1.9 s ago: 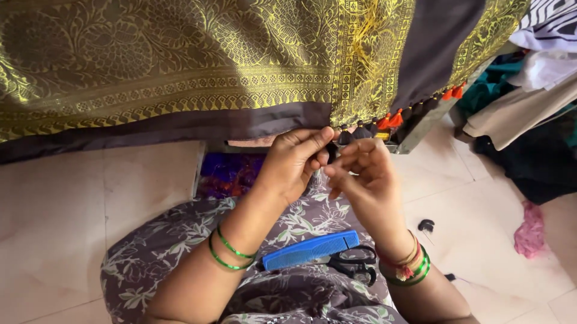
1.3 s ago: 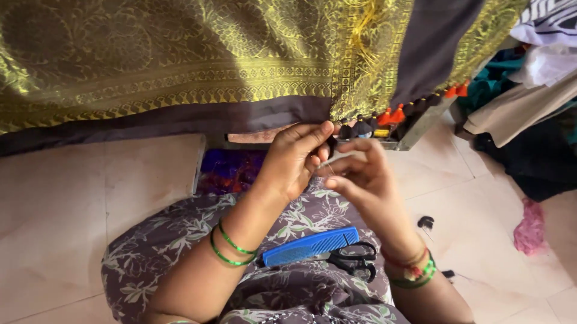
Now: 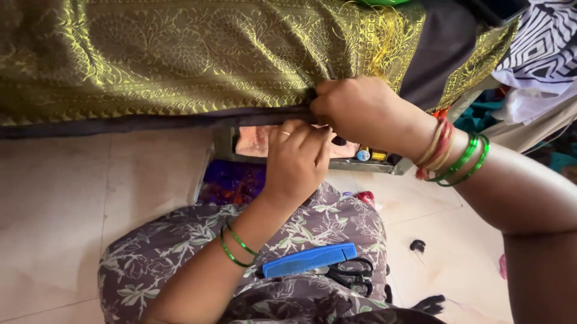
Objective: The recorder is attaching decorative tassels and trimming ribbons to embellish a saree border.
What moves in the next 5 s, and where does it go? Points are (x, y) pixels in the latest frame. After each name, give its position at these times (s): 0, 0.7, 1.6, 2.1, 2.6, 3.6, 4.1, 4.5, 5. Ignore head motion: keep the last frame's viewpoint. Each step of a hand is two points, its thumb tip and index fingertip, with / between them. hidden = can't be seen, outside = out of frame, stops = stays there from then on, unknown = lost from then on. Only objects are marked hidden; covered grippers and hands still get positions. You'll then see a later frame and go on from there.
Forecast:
gold and dark brocade saree: (261, 61) (271, 66) (275, 61) (281, 63) stops
black tassel: hidden hidden (342, 143) (337, 142) (333, 141) (327, 150) (326, 152) (325, 147) (322, 145)
left hand: (329, 136)/(327, 130) (325, 144)/(323, 139) (325, 145)/(325, 139) (334, 147)/(333, 141) (328, 148)/(326, 142) (304, 128)/(301, 137) (324, 140)/(324, 146) (311, 136)/(324, 137) (312, 139)/(315, 144)
right hand: (336, 117)/(327, 115) (347, 149)/(335, 143) (362, 165)/(348, 160) (336, 133)/(333, 125) (342, 140)/(340, 141) (339, 141)/(339, 143) (338, 141)/(336, 142) (336, 138)/(333, 139) (331, 143)/(330, 142)

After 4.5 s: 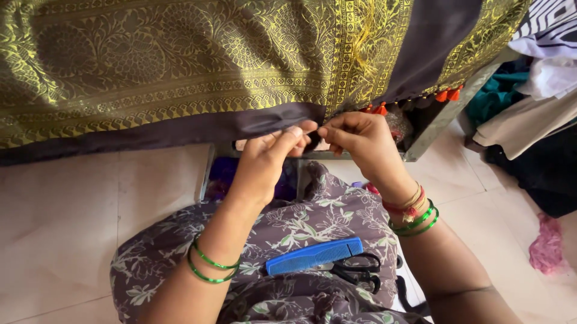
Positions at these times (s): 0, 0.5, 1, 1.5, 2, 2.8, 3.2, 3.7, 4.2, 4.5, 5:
black tassel: (313, 141) (309, 140) (324, 137) (323, 140) (323, 139) (324, 138) (327, 138) (322, 140) (316, 142) (314, 146) (311, 139)
left hand: (296, 131)/(311, 131) (299, 134)/(303, 139) (319, 146)/(319, 141) (325, 152)/(323, 146) (308, 142)/(310, 139) (317, 144)/(314, 146) (324, 157)/(322, 154) (306, 138)/(325, 115) (309, 145)/(305, 142) (303, 128)/(296, 132) (301, 122)/(303, 125)
right hand: (323, 131)/(321, 132) (319, 136)/(318, 136) (340, 154)/(338, 149) (337, 144)/(338, 137) (313, 147)/(307, 134) (331, 146)/(331, 125) (330, 114)/(340, 108) (327, 146)/(328, 140) (334, 140)/(328, 137) (338, 146)/(323, 143) (331, 153)/(329, 147)

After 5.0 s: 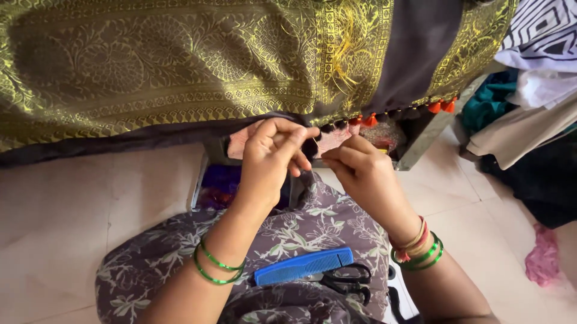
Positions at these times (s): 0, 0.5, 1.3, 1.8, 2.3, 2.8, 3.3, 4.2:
gold and dark brocade saree: (257, 70) (258, 69) (258, 69) (253, 68) (265, 90) (254, 80) (251, 77) (250, 68)
black-handled scissors: (329, 279) (329, 279) (329, 279) (329, 279) (329, 279) (347, 280) (382, 238) (384, 174)
black tassel: (309, 148) (309, 152) (308, 152) (307, 152) (309, 148) (292, 126) (294, 128) (299, 131)
left hand: (299, 131)/(301, 134) (300, 135)/(301, 136) (316, 152)/(314, 147) (290, 125)/(284, 130) (303, 161)/(301, 160) (285, 135)/(283, 137) (289, 126)/(287, 129) (302, 115)/(306, 116)
right hand: (328, 162)/(327, 156) (316, 137)/(319, 98) (326, 159)/(323, 146) (331, 137)/(337, 139) (328, 216)/(326, 213) (381, 306)/(370, 285) (391, 279)/(391, 266) (397, 214)/(410, 204)

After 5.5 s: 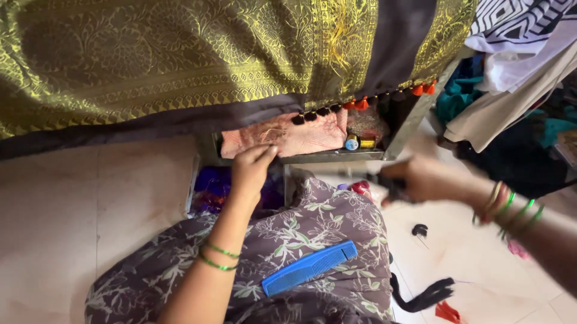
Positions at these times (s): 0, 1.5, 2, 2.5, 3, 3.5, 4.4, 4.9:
gold and dark brocade saree: (239, 59) (235, 81) (195, 91) stops
black-handled scissors: (370, 178) (328, 244) stops
short black thread tuft on a needle: hidden (363, 198) (439, 227) (342, 206) (319, 209) (409, 209) stops
long orange thread bundle: hidden hidden hidden hidden hidden hidden (439, 253) (312, 221)
left hand: (275, 149)/(277, 147) (295, 117)/(300, 113) (291, 187)/(288, 186) (278, 164)/(278, 166) (288, 219)/(284, 218) (276, 224)/(274, 215) (277, 219)/(275, 214) (313, 206)/(313, 187)
right hand: (382, 208)/(385, 189) (383, 213)/(379, 201) (452, 243)/(449, 246) (358, 215)/(358, 214) (340, 207)/(342, 205) (425, 247)/(426, 247) (461, 229)/(461, 226) (362, 202)/(355, 193)

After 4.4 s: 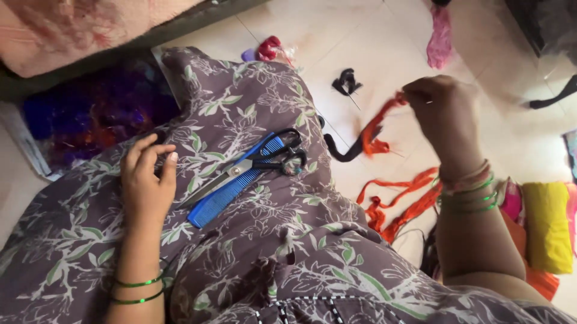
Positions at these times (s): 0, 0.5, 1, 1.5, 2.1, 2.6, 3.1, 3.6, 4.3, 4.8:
blue comb: (233, 184) (233, 184) (233, 184) (233, 184) (233, 184) (233, 184) (233, 184) (228, 193) (276, 139) (302, 114)
long orange thread bundle: (382, 121) (212, 151) (63, 280) (73, 288) stops
short orange tassel on a needle: (379, 147) (379, 147) (379, 147) (379, 147) (387, 139) (226, 135) (199, 169) (141, 168) (207, 93) (276, 128)
left hand: (174, 156)/(169, 150) (188, 145)/(175, 113) outside (140, 200)/(125, 184) (183, 176)/(172, 160) (218, 177)/(210, 150) (176, 170)/(172, 154) (128, 162)/(136, 154) (209, 81)/(206, 76) (268, 143)/(271, 140)
right hand: (407, 93)/(407, 88) (222, 157)/(200, 145) (120, 161)/(119, 162) (382, 89)/(379, 85) (396, 149)/(400, 151) (257, 128)/(250, 127) (227, 145)/(223, 143) (262, 143)/(254, 138) (320, 159)/(314, 149) (328, 148)/(333, 141)

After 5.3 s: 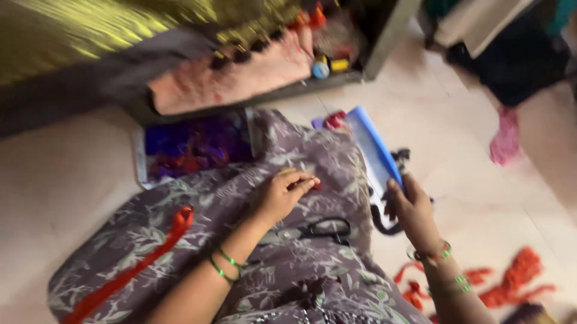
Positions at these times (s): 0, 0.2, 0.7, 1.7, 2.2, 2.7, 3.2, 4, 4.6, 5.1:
gold and dark brocade saree: (126, 40) (126, 40) (126, 40) (140, 22) (140, 25) (90, 23) (115, 19) (124, 35) (118, 38) (132, 31)
blue comb: (377, 149) (325, 214) (276, 268) stops
short orange tassel on a needle: (316, 185) (311, 182) (290, 167) (272, 147) (261, 135) (276, 140) (247, 149) (260, 154) (255, 154) (259, 149)
left hand: (311, 182)/(313, 179) (296, 180)/(299, 175) (294, 180)/(296, 177) (239, 123)/(235, 109) (247, 129)/(254, 124) (262, 114)/(280, 133) (254, 108)/(272, 113) (250, 116)/(277, 130) (249, 122)/(273, 132) (254, 119)/(278, 133)
right hand: (395, 180)/(392, 183) (347, 208)/(349, 196) (298, 161)/(294, 161) (278, 121)/(266, 124) (275, 121)/(266, 123) (308, 122)/(319, 120) (269, 114)/(274, 112) (298, 78)/(306, 78) (290, 99)/(295, 99) (295, 97)/(303, 94)

